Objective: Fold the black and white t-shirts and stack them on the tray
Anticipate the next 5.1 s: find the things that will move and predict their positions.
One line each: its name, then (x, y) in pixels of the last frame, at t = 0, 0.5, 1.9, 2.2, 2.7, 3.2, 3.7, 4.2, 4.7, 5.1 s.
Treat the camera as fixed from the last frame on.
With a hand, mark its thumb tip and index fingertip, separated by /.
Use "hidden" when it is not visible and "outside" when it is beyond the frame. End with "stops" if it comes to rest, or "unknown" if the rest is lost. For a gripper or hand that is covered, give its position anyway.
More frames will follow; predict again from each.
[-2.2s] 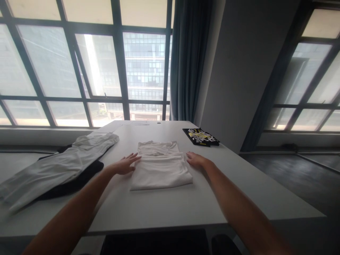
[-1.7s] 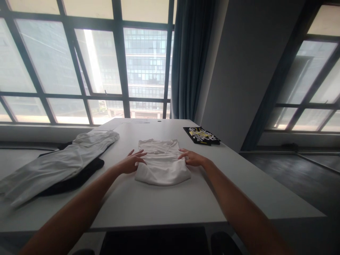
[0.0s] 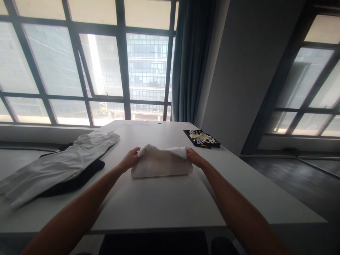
left hand: (146, 154)/(145, 154) (143, 158)/(145, 154) (153, 167)/(149, 159) (150, 164)/(145, 157) (144, 160)/(139, 155) (139, 158)/(139, 157) (135, 151)/(138, 151) (146, 155)/(147, 156) (149, 162)/(144, 156) (151, 161)/(149, 155)
right hand: (180, 156)/(178, 156) (177, 160)/(176, 156) (172, 160)/(171, 155) (176, 154)/(176, 153) (177, 155)/(177, 152) (173, 156)/(173, 155) (178, 150)/(181, 153) (171, 153)/(173, 150) (173, 157)/(177, 153) (175, 153)/(175, 149)

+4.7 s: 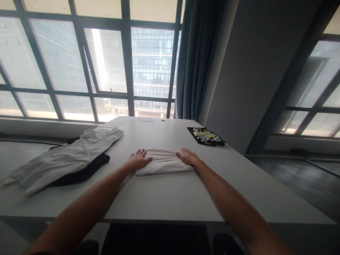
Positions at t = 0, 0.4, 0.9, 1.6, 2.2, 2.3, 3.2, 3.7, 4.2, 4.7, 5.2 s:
white t-shirt: (164, 161) (165, 162) (165, 162) (166, 161) (163, 162) (162, 162) (164, 156) (196, 115) (202, 125) (209, 134) (209, 134)
white t-shirt: (68, 155) (68, 155) (68, 155) (68, 155) (68, 155) (68, 155) (68, 155) (68, 155) (68, 155) (68, 155) (75, 150)
right hand: (176, 153)/(180, 149) (179, 150)/(179, 145) (181, 152)/(182, 154) (181, 147)/(182, 147) (179, 150)/(184, 152) (178, 152)/(184, 155) (174, 138)/(172, 135) (209, 110)/(209, 109) unknown

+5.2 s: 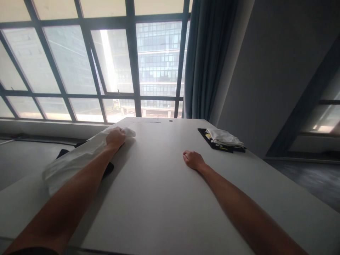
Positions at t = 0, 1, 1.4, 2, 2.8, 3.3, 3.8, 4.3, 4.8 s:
white t-shirt: (82, 156) (153, 169) (162, 166) (164, 167) (169, 165) (171, 163) (160, 167) (168, 182) (160, 150)
left hand: (134, 131)/(132, 134) (145, 168)/(145, 168) (167, 154)/(165, 146) (172, 154)/(171, 153) (180, 149)/(180, 145) (150, 141)/(150, 140) (122, 148)/(120, 148) (130, 164)/(133, 164) (152, 131)/(151, 126)
right hand: (185, 156)/(184, 156) (195, 160)/(194, 159) (185, 155)/(184, 151) (185, 155)/(185, 151) (201, 139)/(199, 140) (216, 142)/(213, 141) (202, 148)/(207, 151) (208, 162)/(204, 164) (179, 131)/(179, 127)

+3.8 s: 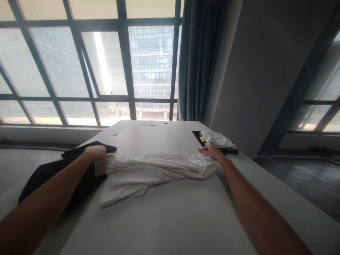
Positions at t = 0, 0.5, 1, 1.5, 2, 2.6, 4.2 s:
white t-shirt: (154, 172) (161, 182) (153, 152) (153, 148) (158, 152) (165, 159) (164, 172)
left hand: (113, 155)/(111, 155) (122, 172)/(125, 172) (146, 134)/(145, 130) (144, 154)/(144, 153) (165, 168)/(165, 166) (138, 177)/(144, 172) (128, 169)/(122, 168)
right hand: (195, 152)/(200, 154) (201, 167)/(198, 168) (173, 134)/(172, 131) (169, 155)/(166, 156) (173, 164)/(169, 160) (201, 171)/(197, 170) (214, 175)/(214, 172)

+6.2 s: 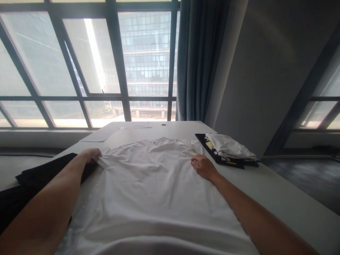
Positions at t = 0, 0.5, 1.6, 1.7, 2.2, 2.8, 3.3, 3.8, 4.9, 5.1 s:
white t-shirt: (157, 191) (162, 191) (165, 188) (165, 188) (166, 187) (165, 191) (165, 187) (164, 191) (155, 183) (153, 181)
right hand: (192, 162)/(191, 162) (193, 162)/(191, 162) (193, 162)/(192, 162) (193, 162)/(192, 162) (193, 162)/(192, 162) (193, 162)/(192, 162) (203, 143)/(205, 146) unknown

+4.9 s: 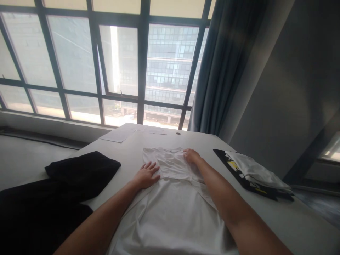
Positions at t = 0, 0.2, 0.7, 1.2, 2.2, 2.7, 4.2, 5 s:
white t-shirt: (173, 197) (171, 194) (172, 196) (171, 199) (179, 192) (187, 195) (209, 217) (204, 216)
left hand: (160, 176)/(161, 168) (159, 178)/(169, 172) (165, 182)/(171, 175) (163, 173)/(166, 170) (156, 183)/(157, 169) (138, 204)/(134, 195) (167, 250)/outside outside
right hand: (184, 156)/(183, 152) (184, 155)/(182, 152) (191, 154)/(190, 152) (166, 176)/(165, 168) (195, 172)/(197, 168) (239, 212)/(245, 208) (259, 217)/(258, 221) (259, 248)/(243, 225)

